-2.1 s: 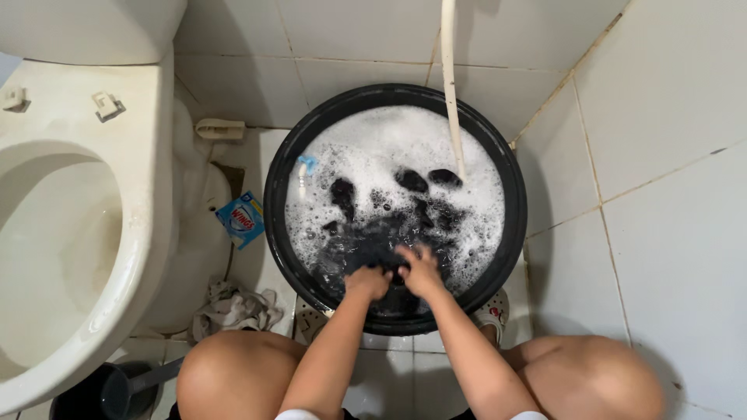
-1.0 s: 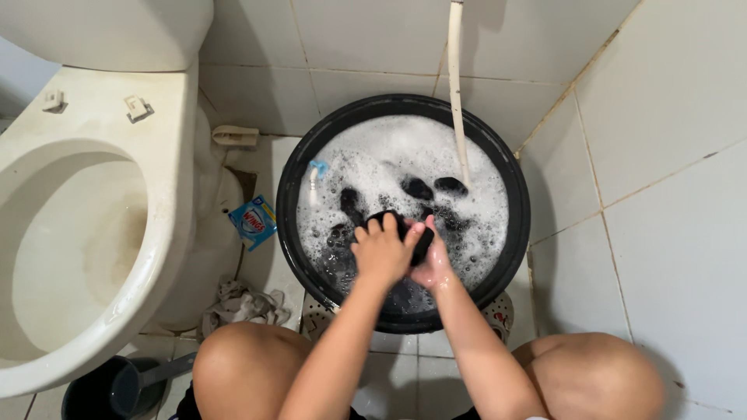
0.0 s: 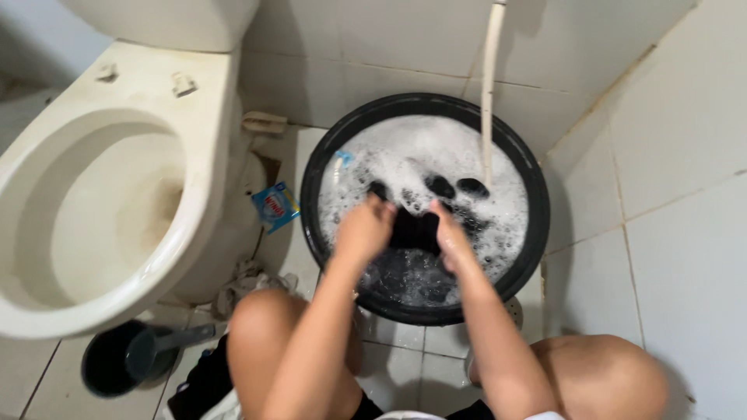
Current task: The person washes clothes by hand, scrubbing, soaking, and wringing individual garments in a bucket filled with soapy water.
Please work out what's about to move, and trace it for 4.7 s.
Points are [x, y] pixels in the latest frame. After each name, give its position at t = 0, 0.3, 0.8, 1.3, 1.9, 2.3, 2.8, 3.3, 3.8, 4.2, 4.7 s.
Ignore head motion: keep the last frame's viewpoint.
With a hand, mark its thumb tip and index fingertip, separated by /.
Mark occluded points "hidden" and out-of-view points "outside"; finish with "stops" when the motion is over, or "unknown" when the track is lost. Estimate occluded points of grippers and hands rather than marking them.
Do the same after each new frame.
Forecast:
black sock: [413, 230] [274, 219] [159, 369] [222, 361] stops
black sock with white lettering: hidden hidden hidden hidden hidden [438, 244] [446, 212] [446, 196] [433, 225] [437, 218] [434, 203]
left hand: [391, 205]/[380, 208] [206, 212]/[195, 226] [96, 405]/outside [246, 294]/[216, 251] [411, 261]/[392, 240] [436, 228]/[420, 223] [445, 215]/[431, 190] [443, 249]/[436, 218] [415, 213]/[417, 203] [436, 211]/[440, 199] [411, 204]/[422, 198]
right hand: [436, 201]/[423, 210] [368, 206]/[356, 184] [218, 271]/[209, 223] [381, 193]/[385, 168] [446, 241]/[453, 223] [454, 247]/[453, 224] [472, 196]/[457, 175] [473, 161]/[473, 146] [458, 210]/[460, 201] [437, 206]/[436, 214] [471, 175]/[461, 179]

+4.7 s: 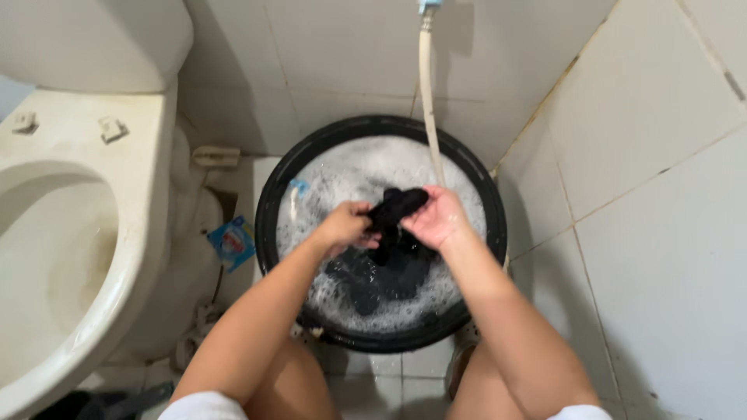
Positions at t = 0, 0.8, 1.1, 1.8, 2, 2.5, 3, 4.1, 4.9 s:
black sock with white lettering: [393, 216] [372, 221] [385, 226] [365, 223] [364, 220] [374, 213] [370, 210] [386, 212] [393, 226]
left hand: [371, 219]/[382, 212] [352, 211]/[355, 199] [382, 218]/[380, 215] [342, 220]/[352, 216] [344, 218]/[345, 211] [349, 215]/[347, 205] [351, 200]/[355, 189] [371, 216]/[377, 205] [385, 233]/[395, 221]
right hand: [425, 186]/[417, 190] [385, 208]/[372, 206] [398, 220]/[406, 210] [371, 213]/[358, 212] [361, 223]/[360, 211] [386, 212]/[382, 208] [373, 216]/[363, 203] [392, 185]/[381, 197] [390, 200]/[379, 206]

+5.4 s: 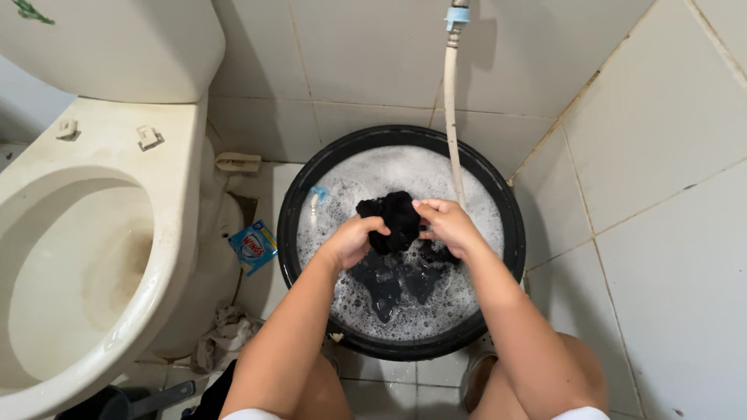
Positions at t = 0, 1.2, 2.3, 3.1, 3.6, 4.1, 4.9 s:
black sock with white lettering: [392, 222] [375, 208] [407, 206] [417, 194] [403, 231] [396, 275] [417, 261]
left hand: [384, 228]/[395, 217] [379, 213]/[383, 208] [346, 222]/[345, 219] [317, 175]/[328, 178] [317, 178]/[312, 200] [390, 290]/[382, 291] [422, 236]/[402, 231]
right hand: [415, 203]/[407, 212] [411, 208]/[407, 212] [487, 168]/[475, 173] [522, 172]/[509, 176] [464, 210]/[476, 209] [415, 309]/[423, 281] [428, 245]/[402, 241]

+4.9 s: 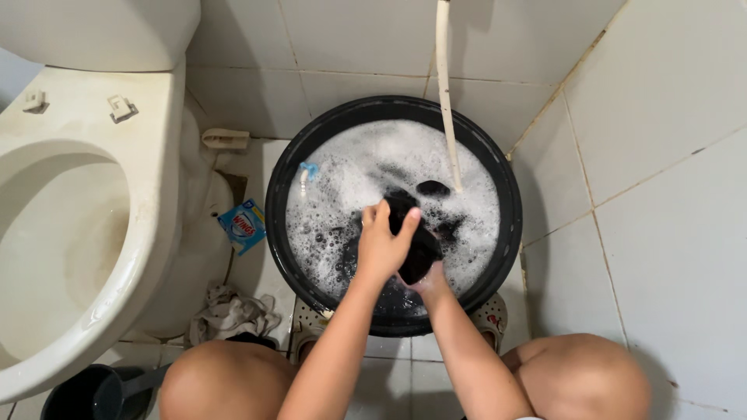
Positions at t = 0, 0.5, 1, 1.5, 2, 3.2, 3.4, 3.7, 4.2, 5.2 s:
black sock with white lettering: [412, 239] [406, 238] [397, 272] [405, 255] [408, 234] [391, 271] [391, 282] [414, 239] [410, 228] [403, 241]
left hand: [417, 213]/[396, 208] [407, 227]/[401, 228] [388, 275]/[374, 269] [423, 280]/[397, 259] [421, 227]/[386, 212] [377, 298]/[371, 290] [387, 295]/[372, 282] [435, 258]/[410, 241] [424, 222]/[386, 207] [399, 217]/[389, 223]
right hand: [424, 223]/[396, 219] [415, 229]/[395, 233] [400, 270]/[415, 250] [414, 249]/[414, 259] [432, 218]/[407, 213] [391, 281]/[391, 258] [401, 292]/[406, 277] [411, 248]/[402, 252] [442, 207]/[409, 202] [411, 214]/[408, 218]

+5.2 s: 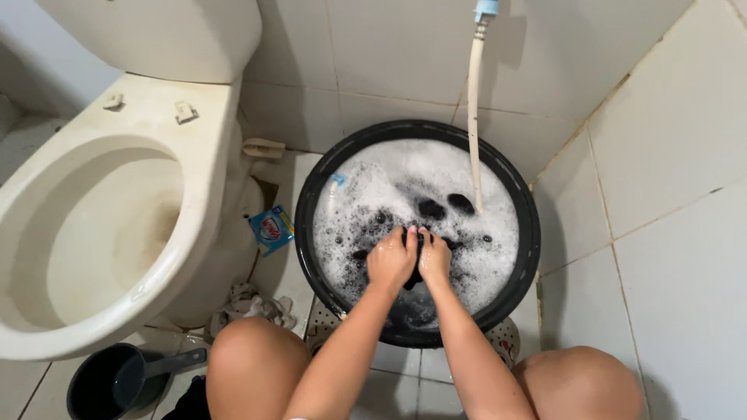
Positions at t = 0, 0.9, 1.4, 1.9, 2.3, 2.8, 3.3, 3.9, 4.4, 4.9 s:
black sock with white lettering: [413, 257] [171, 325] [251, 327] stops
thin black sock: hidden hidden hidden hidden [413, 282] [388, 257] [405, 274] [409, 264] [406, 251] [407, 265]
left hand: [413, 228]/[403, 235] [65, 396]/[15, 402] [197, 290]/[171, 264] [387, 276]/[377, 263] [425, 270]/[430, 264] [381, 221]/[377, 210] [402, 290]/[404, 264] [408, 252]/[407, 261] [376, 256]/[385, 255] [399, 271]/[388, 260]
right hand: [423, 230]/[420, 234] [211, 261]/[211, 238] [342, 223]/[343, 209] [420, 266]/[421, 265] [424, 267]/[414, 278] [434, 272]/[421, 277] [425, 284]/[431, 287] [419, 273]/[422, 251] [441, 248]/[428, 246] [420, 253]/[410, 256]

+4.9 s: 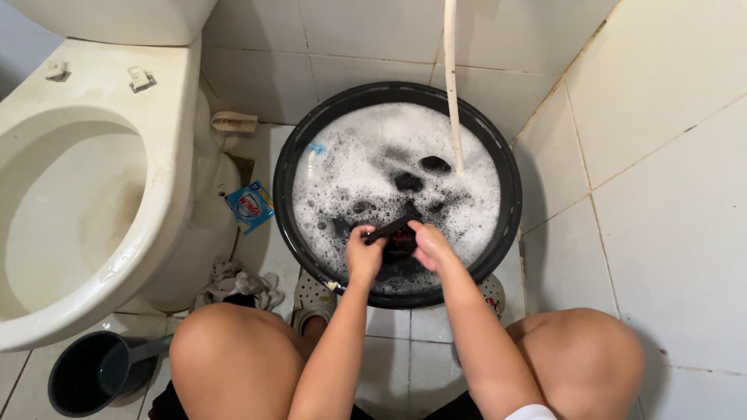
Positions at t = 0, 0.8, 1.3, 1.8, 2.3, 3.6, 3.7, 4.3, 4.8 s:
thin black sock: [393, 233] [393, 243] [390, 243] [396, 240] [391, 247] [396, 242] [394, 235] [395, 240] [386, 269]
left hand: [386, 240]/[374, 229] [384, 248]/[381, 242] [375, 247]/[371, 242] [387, 249]/[380, 243] [386, 256]/[377, 249] [385, 236]/[398, 229] [380, 231]/[397, 228] [332, 230]/[328, 234] [357, 262]/[358, 251]
right hand: [406, 222]/[396, 225] [398, 251]/[406, 245] [396, 247]/[407, 237] [404, 246]/[412, 238] [398, 253]/[406, 241] [408, 226]/[400, 232] [415, 222]/[409, 224] [468, 215]/[471, 217] [419, 276]/[425, 268]

